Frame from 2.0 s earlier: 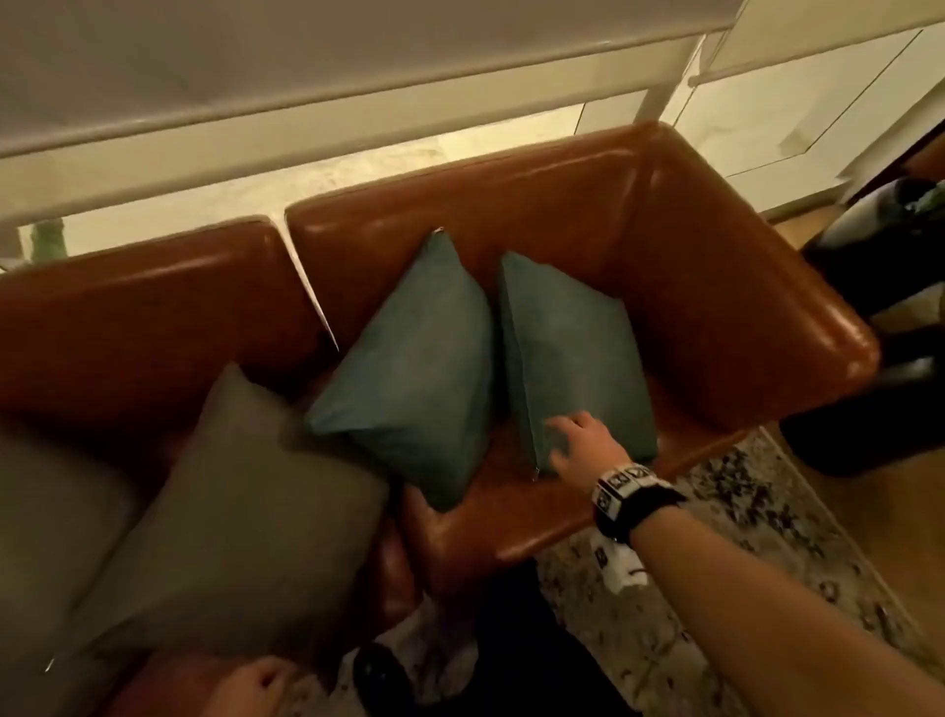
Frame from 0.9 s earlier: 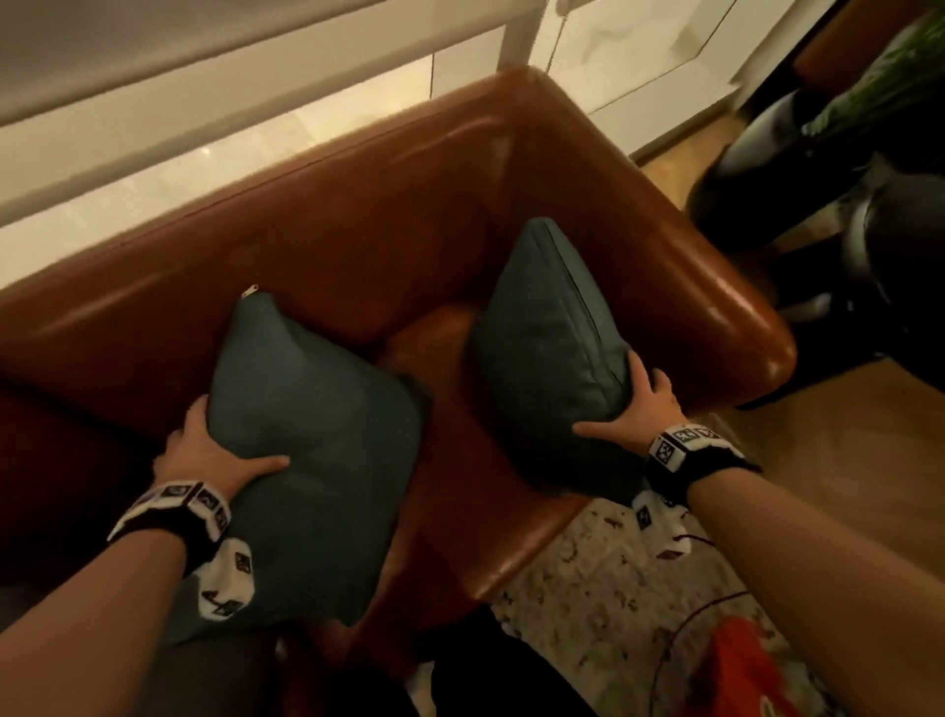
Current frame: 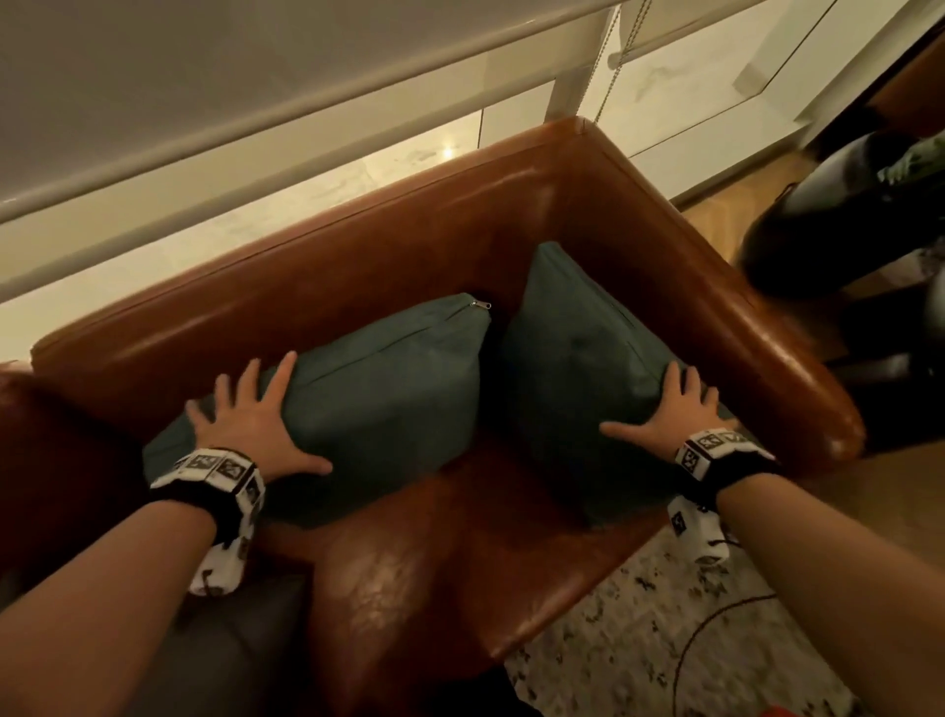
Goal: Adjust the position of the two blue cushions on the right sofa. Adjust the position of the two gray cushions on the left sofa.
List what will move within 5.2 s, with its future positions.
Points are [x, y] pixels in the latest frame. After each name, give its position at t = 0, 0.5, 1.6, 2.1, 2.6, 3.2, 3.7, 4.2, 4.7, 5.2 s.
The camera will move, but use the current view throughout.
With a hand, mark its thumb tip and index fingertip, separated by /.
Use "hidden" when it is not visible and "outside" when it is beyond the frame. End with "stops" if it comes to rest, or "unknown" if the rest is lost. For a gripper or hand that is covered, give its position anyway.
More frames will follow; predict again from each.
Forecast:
blue cushion: [354, 407] [348, 417] [279, 433] [279, 433] [279, 433] [279, 433] [279, 433] [279, 433] hidden hidden
gray cushion: [229, 650] [229, 650] [229, 650] [252, 639] [186, 656] [45, 643] outside outside outside outside
left hand: [338, 459]/[294, 351] [324, 458]/[282, 378] outside outside outside outside outside outside outside outside
right hand: [605, 421]/[671, 365] [610, 401]/[664, 343] outside outside outside outside outside outside outside outside

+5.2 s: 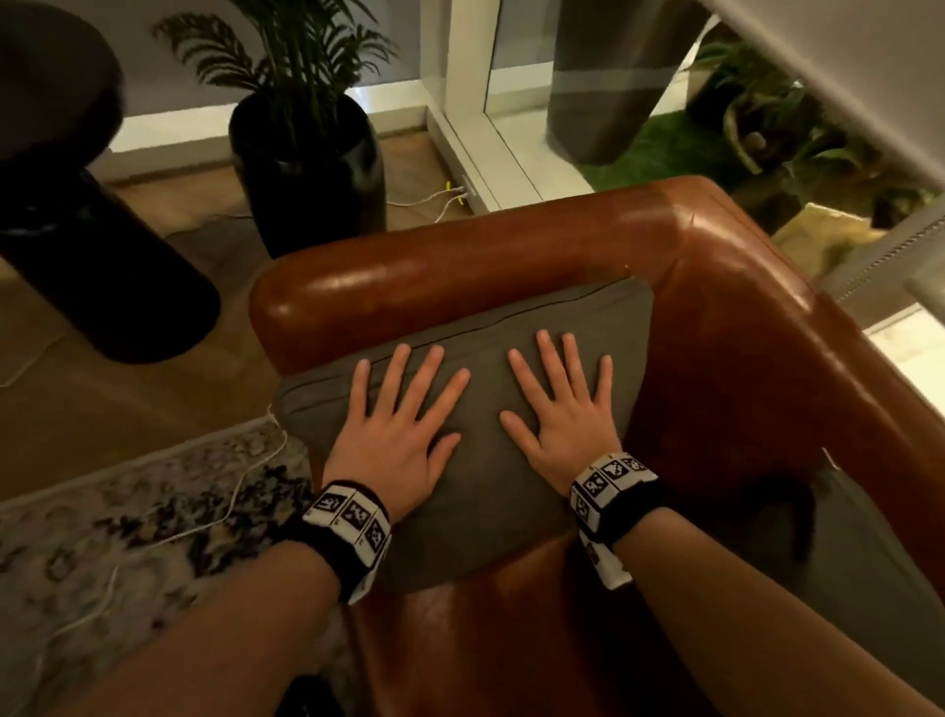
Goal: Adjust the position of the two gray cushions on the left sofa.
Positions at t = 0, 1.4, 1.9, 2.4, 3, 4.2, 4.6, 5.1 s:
left hand: [457, 436]/[457, 371] [498, 498]/[484, 433] [419, 424]/[389, 366] [458, 400]/[437, 350] [468, 431]/[457, 373] [451, 498]/[441, 445] [450, 560]/[465, 517] [493, 456]/[493, 397]
right hand: [503, 414]/[515, 352] [515, 489]/[509, 429] [508, 403]/[513, 342] [508, 382]/[506, 326] [501, 414]/[490, 362] [568, 444]/[602, 394] [539, 517]/[552, 466] [493, 411]/[477, 361]

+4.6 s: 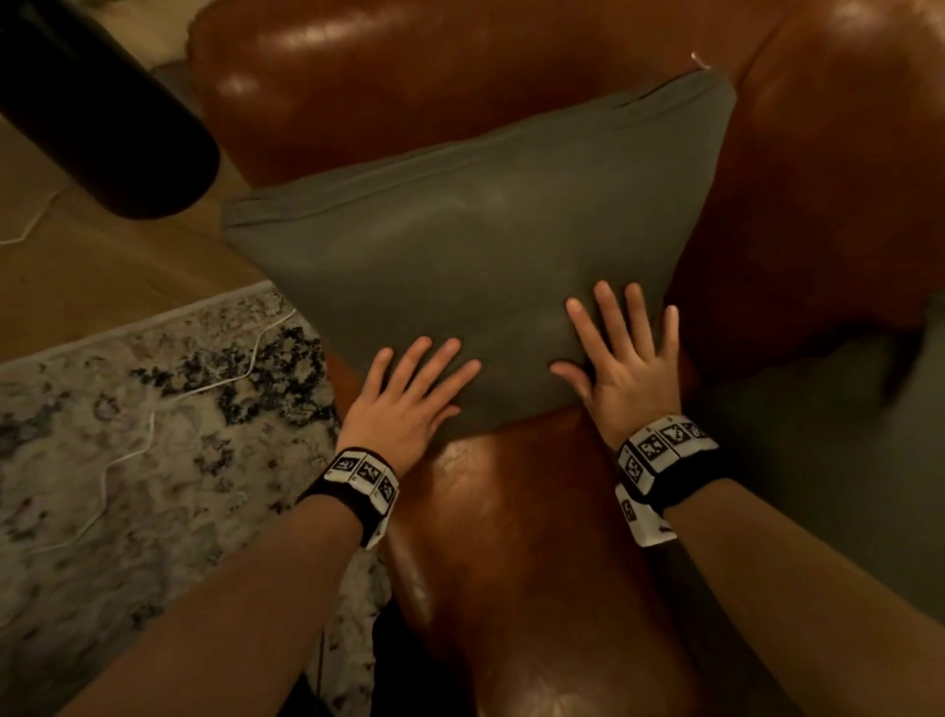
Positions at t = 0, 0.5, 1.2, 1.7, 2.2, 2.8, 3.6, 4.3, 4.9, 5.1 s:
gray cushion: [495, 259] [482, 260] [499, 259] [506, 247] [506, 240] [492, 261] [478, 270] [490, 276] [484, 277] [481, 276]
left hand: [453, 401]/[469, 354] [501, 274]/[504, 195] [465, 274]/[454, 196] [534, 214]/[526, 130] [533, 202]/[522, 112] [418, 274]/[404, 204] [415, 389]/[337, 358] [396, 415]/[374, 369] [418, 374]/[389, 325] [394, 369]/[335, 323]
right hand: [556, 359]/[576, 297] [503, 215]/[486, 146] [545, 362]/[598, 327] [638, 232]/[672, 221] [582, 219]/[592, 139] [534, 179]/[555, 98] [480, 235]/[475, 154] [474, 183]/[485, 133] [474, 174]/[466, 127] [488, 164]/[484, 107]

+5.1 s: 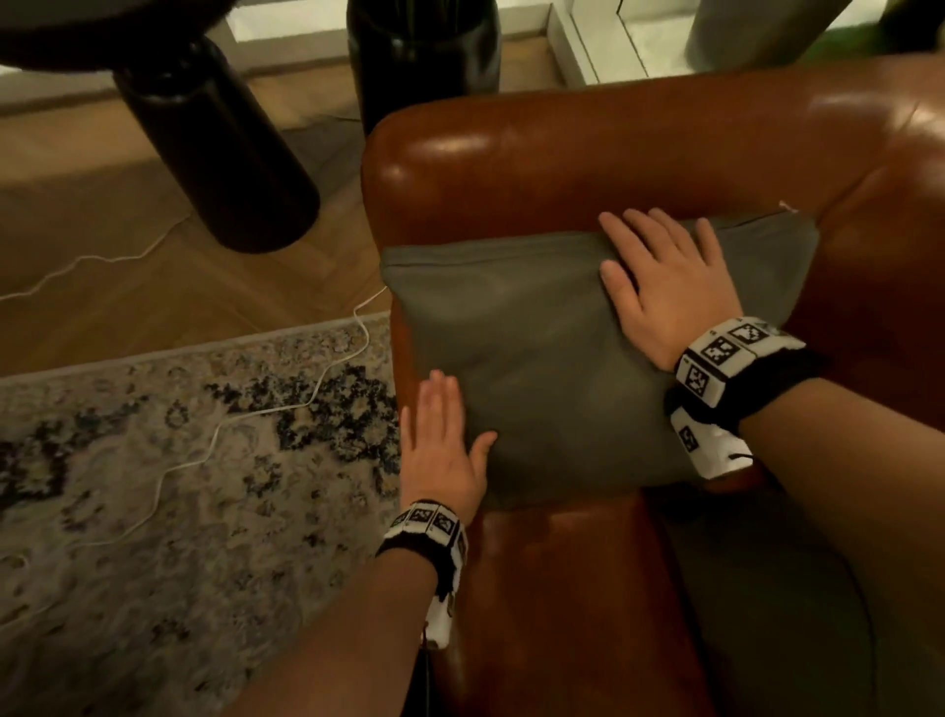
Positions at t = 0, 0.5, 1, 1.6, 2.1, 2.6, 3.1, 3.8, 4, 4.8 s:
gray cushion: [583, 355] [632, 342] [636, 338] [651, 334] [643, 321] [640, 328] [645, 327] [633, 336] [625, 337] [633, 338]
left hand: [485, 426]/[439, 376] [470, 366]/[436, 339] [419, 252]/[421, 297] [383, 261]/[400, 298] [380, 260]/[406, 320] [404, 300]/[416, 290] [373, 300]/[374, 294] [400, 336]/[396, 319] [409, 325]/[402, 320] [394, 335]/[388, 327]
right hand: [610, 263]/[608, 215] [555, 362]/[563, 292] [494, 480]/[467, 440] [531, 323]/[526, 248] [658, 241]/[654, 215] [811, 251]/[791, 247] [841, 235]/[815, 236] [769, 297]/[753, 293] [776, 293]/[763, 292] [812, 246]/[807, 248]

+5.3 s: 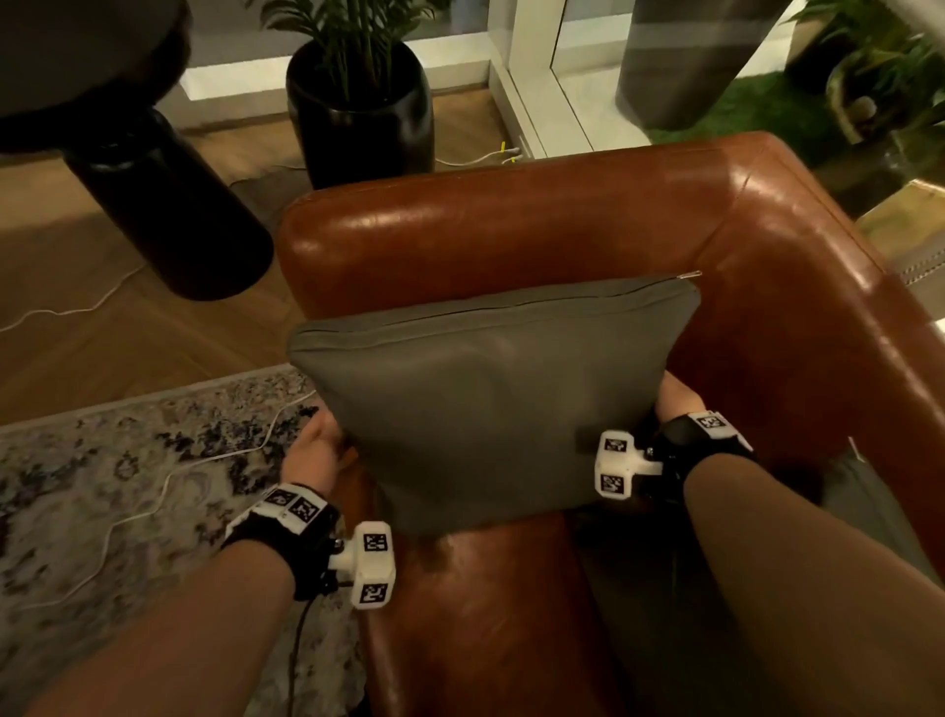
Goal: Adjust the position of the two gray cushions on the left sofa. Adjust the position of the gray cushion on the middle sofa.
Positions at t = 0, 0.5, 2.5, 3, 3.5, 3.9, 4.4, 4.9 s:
gray cushion: [490, 399] [490, 400] [745, 501] stops
gray cushion: [746, 606] [746, 606] [746, 606] [829, 694] outside [821, 707] outside outside
left hand: [335, 416]/[341, 396] [321, 415]/[331, 405] [565, 628]/[540, 628] [869, 660]/outside [845, 505]/[838, 446] [843, 488]/[842, 462] outside [908, 713]/outside
right hand: [649, 379]/[639, 375] [670, 373]/[656, 381] [758, 575]/[764, 534] outside outside outside outside outside

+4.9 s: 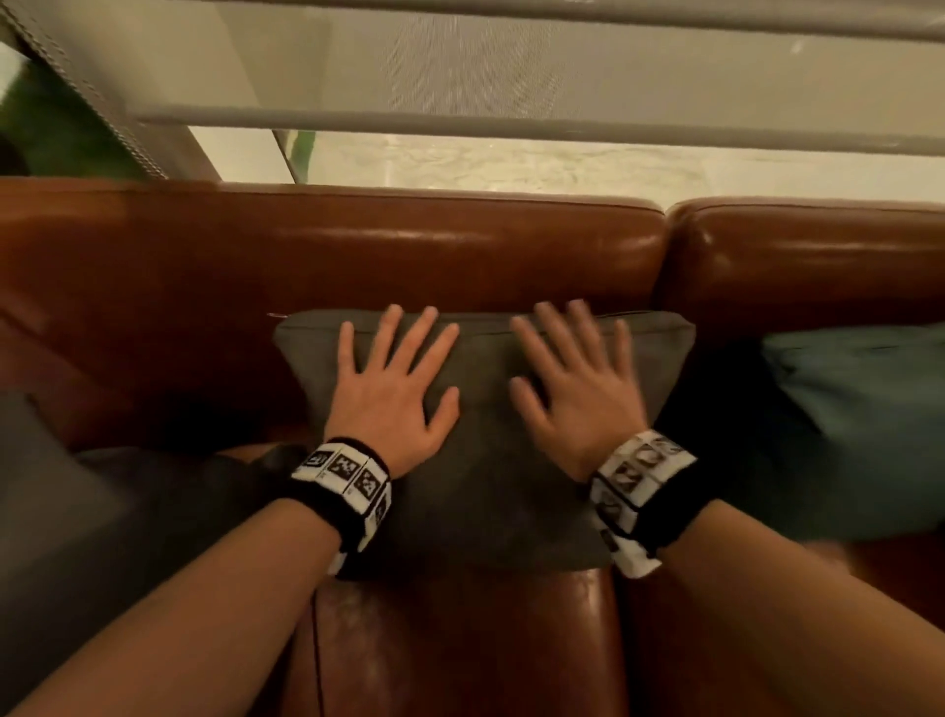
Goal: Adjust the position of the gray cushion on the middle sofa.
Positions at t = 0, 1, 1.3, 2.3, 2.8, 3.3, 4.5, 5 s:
gray cushion: [484, 432] [476, 450] [474, 451] [496, 438] [503, 444] [489, 449] [450, 436] [463, 437]
left hand: [452, 390]/[442, 330] [443, 487]/[450, 434] [378, 497]/[355, 442] [492, 404]/[486, 345] [494, 410]/[487, 350] [529, 434]/[532, 374] [307, 449]/[323, 438] [309, 386]/[309, 381]
right hand: [514, 382]/[522, 323] [477, 518]/[468, 471] [602, 534]/[605, 487] [579, 522]/[570, 478] [549, 456]/[575, 405] [574, 435]/[583, 377] [470, 410]/[470, 351] [485, 398]/[491, 340]

